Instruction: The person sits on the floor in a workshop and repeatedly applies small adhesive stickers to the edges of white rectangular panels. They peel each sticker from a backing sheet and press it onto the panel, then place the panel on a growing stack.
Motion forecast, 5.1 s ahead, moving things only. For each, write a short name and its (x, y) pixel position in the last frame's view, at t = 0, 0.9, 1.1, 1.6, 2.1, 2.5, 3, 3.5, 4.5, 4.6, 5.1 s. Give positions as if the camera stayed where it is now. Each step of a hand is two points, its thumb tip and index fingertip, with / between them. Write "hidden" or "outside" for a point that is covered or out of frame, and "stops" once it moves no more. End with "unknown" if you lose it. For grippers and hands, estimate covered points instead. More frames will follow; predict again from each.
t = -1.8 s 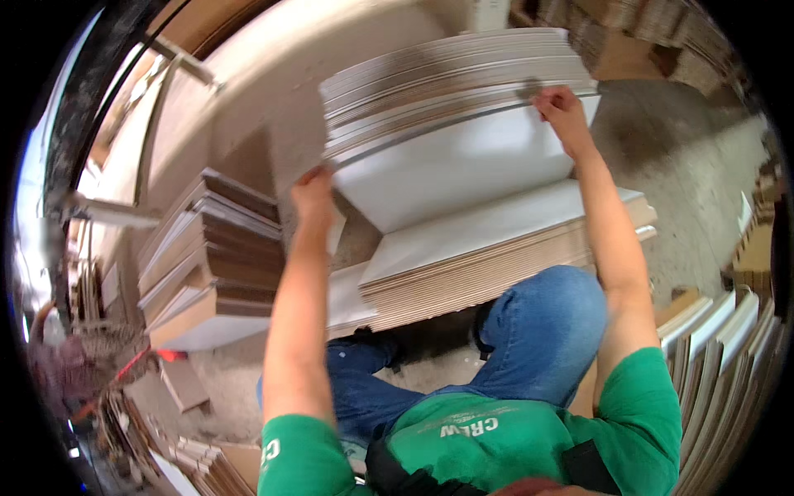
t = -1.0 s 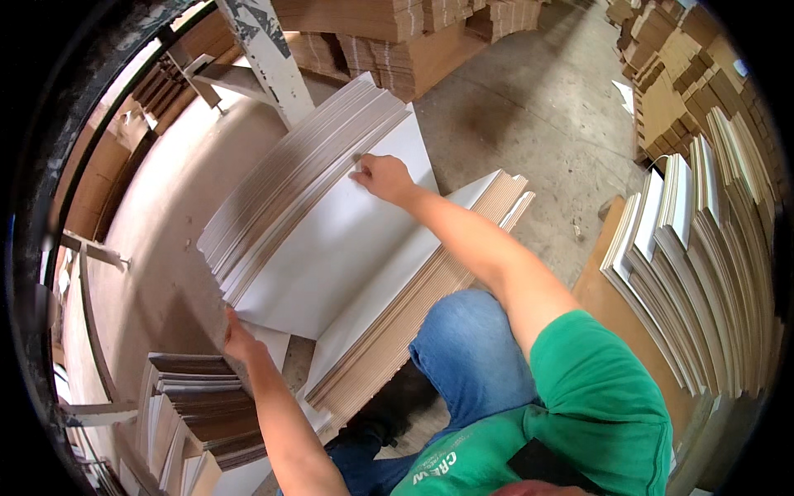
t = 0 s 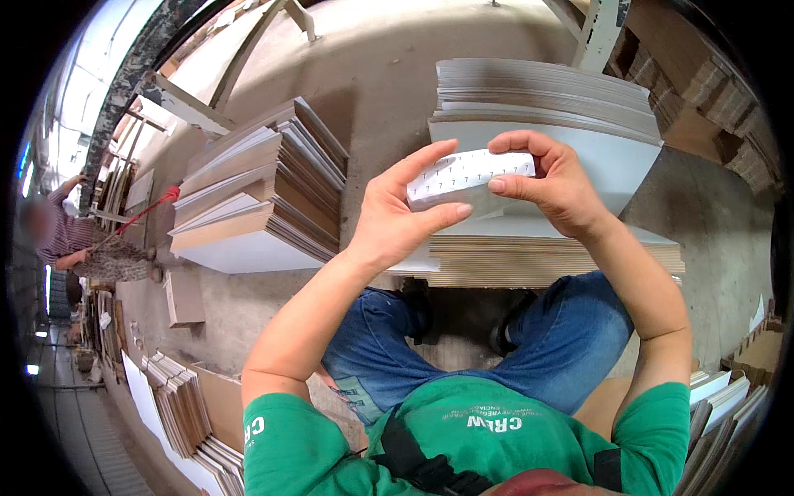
sheet of round stickers: (469, 177) (476, 198) (475, 203) (463, 198) (467, 198) (471, 193) (467, 216) (456, 212) (414, 121) stops
white rectangular panel: (583, 164) (583, 164) (583, 164) (583, 164) (583, 164) (583, 164) (583, 164) (583, 164) (531, 165) (535, 188) (534, 228)
white rectangular panel: hidden hidden hidden hidden hidden hidden hidden hidden hidden (535, 150) (531, 166)
left hand: (465, 211)/(454, 151) (463, 186)/(463, 172) (461, 193)/(461, 181) (459, 195)/(457, 176) (451, 185)/(454, 169) (444, 183)/(449, 173) (466, 196)/(468, 171) (456, 200)/(462, 182) (426, 130)/(413, 131) stops
right hand: (498, 182)/(490, 149) (506, 175)/(497, 172) (509, 173)/(501, 177) (494, 196)/(492, 171) (506, 171)/(503, 171) (518, 172)/(514, 169) (474, 188)/(463, 179) (469, 207)/(464, 198) (577, 127)/(578, 121) (567, 140)/(569, 129) (589, 135)/(598, 133)

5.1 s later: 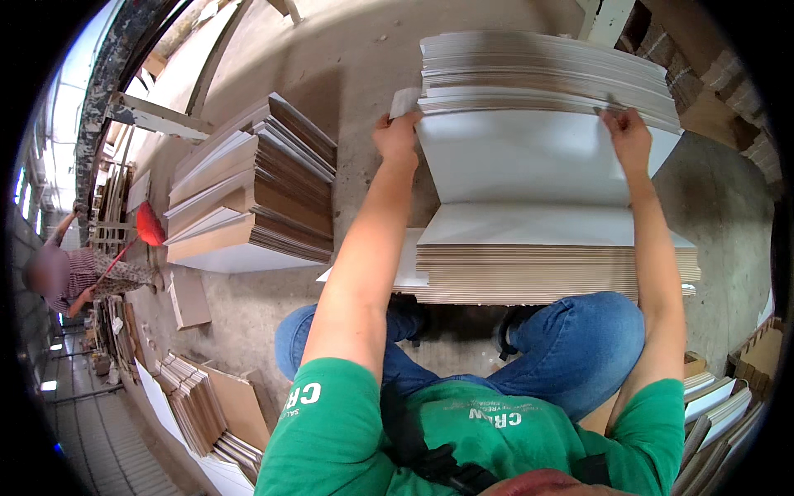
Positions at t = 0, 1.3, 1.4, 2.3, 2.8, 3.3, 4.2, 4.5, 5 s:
sheet of round stickers: (404, 105) (403, 110) (401, 111) (448, 204) (435, 211) (423, 172) (400, 118) (398, 169) (408, 138)
white rectangular panel: hidden (540, 153) (544, 152) (537, 225) (537, 225) (537, 225) (537, 225) (537, 225) hidden
white rectangular panel: hidden hidden hidden (537, 188) (537, 188) (537, 188) (542, 152) (542, 188) (543, 222)
left hand: (415, 116)/(400, 114) (418, 113)/(390, 119) (413, 116)/(384, 119) (433, 203)/(428, 166) (441, 204)/(441, 177) (400, 167)/(402, 143) (415, 108)/(408, 118) stops
right hand: (603, 120)/(613, 118) (584, 121)/(590, 110) (613, 111)/(624, 111) (492, 138)/(481, 142) (464, 189)/(454, 180) (498, 152)/(486, 148) (603, 118)/(608, 120) (585, 119)/(588, 109) (617, 115)/(625, 118)

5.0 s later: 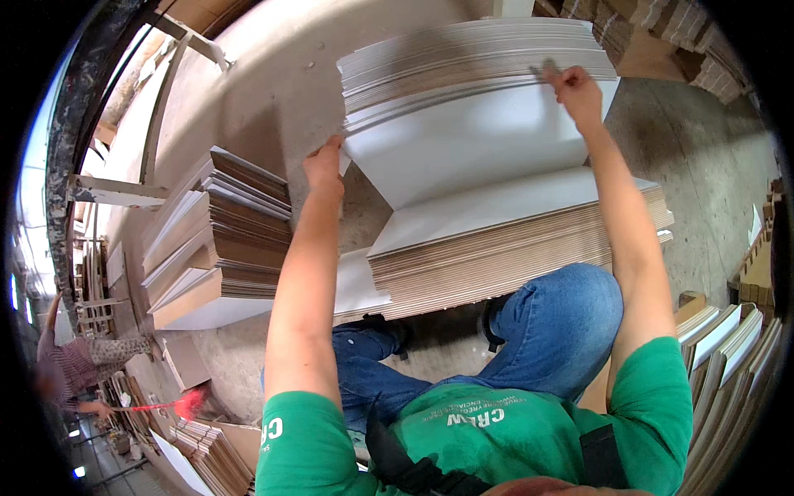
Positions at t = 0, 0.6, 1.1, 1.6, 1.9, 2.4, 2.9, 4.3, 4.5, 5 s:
sheet of round stickers: (344, 161) (358, 182) (350, 179) (337, 153) (350, 207) (361, 230) (361, 207) (349, 159) (349, 155) (357, 197)
white rectangular panel: hidden (474, 139) (477, 134) (489, 167) (455, 259) (455, 259) (455, 259) hidden hidden hidden
white rectangular panel: hidden hidden hidden hidden hidden hidden hidden (471, 136) (492, 166) (453, 241)
left hand: (341, 135)/(336, 145) (346, 127)/(342, 135) (342, 124)/(341, 136) (340, 158)/(331, 148) (339, 218)/(318, 171) (352, 228)/(343, 201) (340, 200)/(338, 180) (346, 134)/(342, 140) (349, 160)/(343, 152) (371, 252)/(339, 183)
right hand: (546, 81)/(556, 82) (531, 91)/(536, 77) (520, 91)/(523, 86) (544, 62)/(553, 73) (422, 139)/(411, 128) (409, 192)/(395, 183) (425, 166)/(422, 159) (532, 77)/(541, 74) (545, 58)/(552, 70) (397, 221)/(375, 169)

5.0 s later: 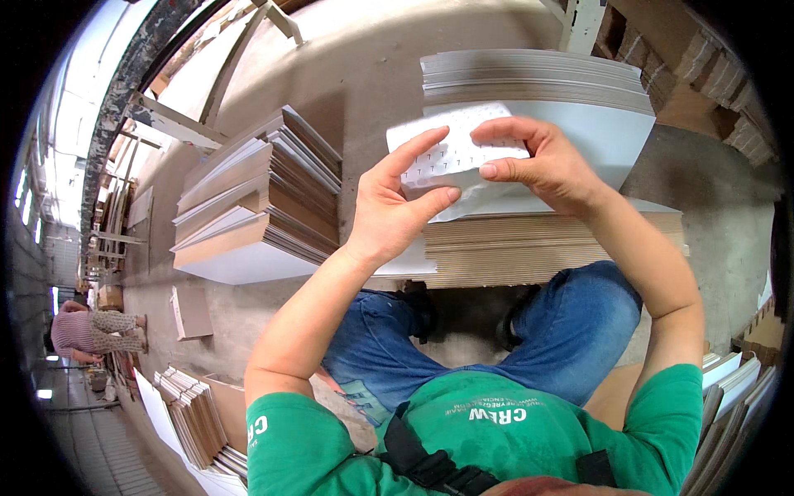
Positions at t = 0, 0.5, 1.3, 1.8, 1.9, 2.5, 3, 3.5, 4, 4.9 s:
sheet of round stickers: (457, 149) (477, 162) (437, 157) (403, 145) (404, 147) (407, 148) (404, 149) (400, 148) (396, 147) (409, 158)
left hand: (456, 196)/(443, 136) (468, 185)/(460, 154) (418, 150)/(410, 132) (390, 138)/(379, 122) (392, 140)/(381, 125) (397, 143)/(386, 125) (392, 142)/(383, 128) (389, 141)/(381, 126) (380, 143)/(372, 129) (390, 153)/(386, 140)
right hand: (487, 170)/(472, 134) (497, 176)/(491, 152) (514, 154)/(504, 124) (475, 229)/(467, 226) (474, 229)/(465, 226) (472, 229)/(462, 226) (476, 226)/(472, 220) (481, 232)/(481, 223) (487, 176)/(486, 176) (576, 126)/(584, 139)

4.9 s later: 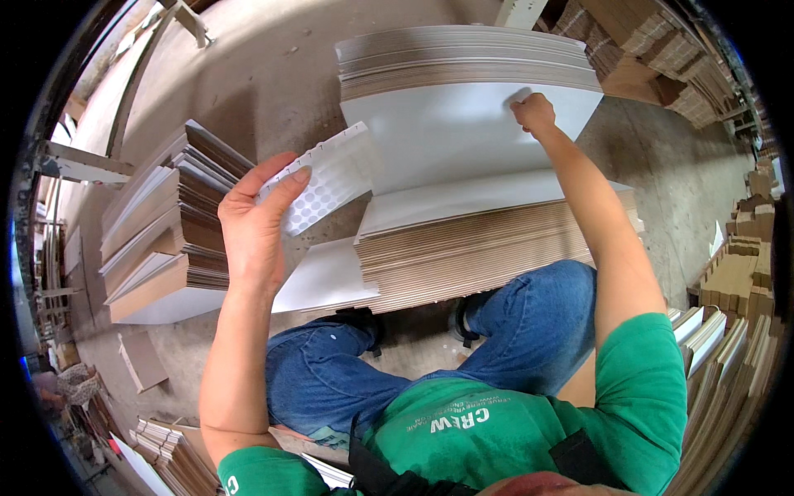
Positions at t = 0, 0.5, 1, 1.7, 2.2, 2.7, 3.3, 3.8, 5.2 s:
sheet of round stickers: (328, 179) (330, 179) (340, 183) (268, 125) (329, 107) (327, 130) (417, 198) (422, 205) (387, 203)
left hand: (304, 178)/(297, 158) (307, 177)/(300, 159) (312, 177)/(304, 160) (286, 141)/(251, 132) (344, 102)/(316, 113) (324, 136)/(309, 119) (391, 212)/(379, 167) (380, 203)/(384, 176) (374, 197)/(368, 172)
right hand: (513, 105)/(523, 117) (510, 105)/(509, 111) (510, 105)/(513, 116) (507, 107)/(524, 112) (522, 118)/(529, 124) (485, 157)/(494, 147) (469, 187)/(455, 153) (476, 182)/(466, 155) (397, 186)/(387, 179)

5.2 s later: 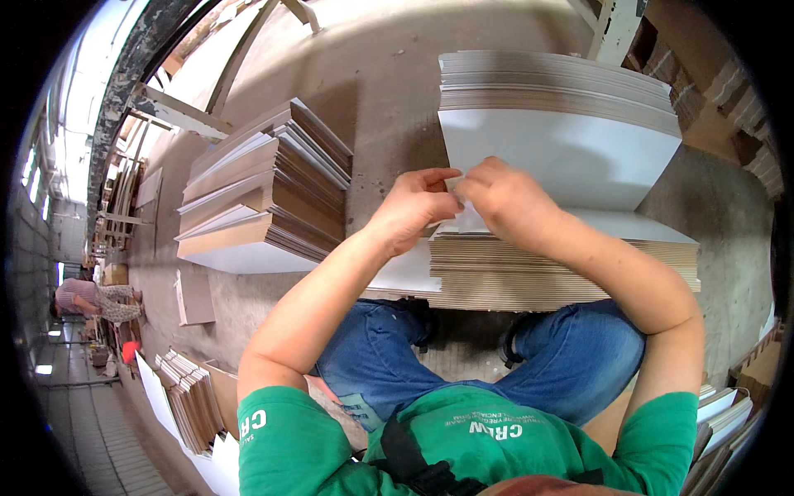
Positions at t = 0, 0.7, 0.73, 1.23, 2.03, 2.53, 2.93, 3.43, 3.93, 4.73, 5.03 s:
sheet of round stickers: (466, 208) (425, 111) (426, 111) (426, 109) (417, 128) (424, 108) (423, 112) (422, 107) (391, 145) (452, 154) (440, 182)
white rectangular panel: (556, 156) (549, 156) (551, 158) (560, 191) (559, 225) hidden hidden hidden hidden hidden hidden
white rectangular panel: hidden hidden hidden (551, 148) (560, 193) (558, 221) (558, 221) hidden hidden hidden hidden
white rectangular panel: hidden hidden hidden hidden (551, 146) (553, 153) (559, 168) (559, 224) hidden hidden hidden
white rectangular panel: hidden hidden hidden hidden hidden hidden (554, 123) (557, 153) hidden hidden hidden
left hand: (455, 200)/(455, 177) (442, 113)/(417, 118) (442, 114)/(418, 117) (439, 113)/(416, 119) (432, 126)/(407, 120) (442, 109)/(412, 111) (433, 122)/(403, 117) (436, 111)/(404, 113) (402, 170)/(364, 146) (463, 186)/(427, 143) (425, 178)/(407, 160)
right hand: (478, 195)/(470, 186) (588, 144)/(595, 138) (591, 143)/(599, 138) (588, 130)/(591, 118) (609, 125)/(615, 125) (619, 125)/(630, 125) (618, 125)/(624, 119) (632, 122)/(644, 133) (639, 253)/(642, 240) (624, 250)/(629, 233) (637, 264)/(642, 246)

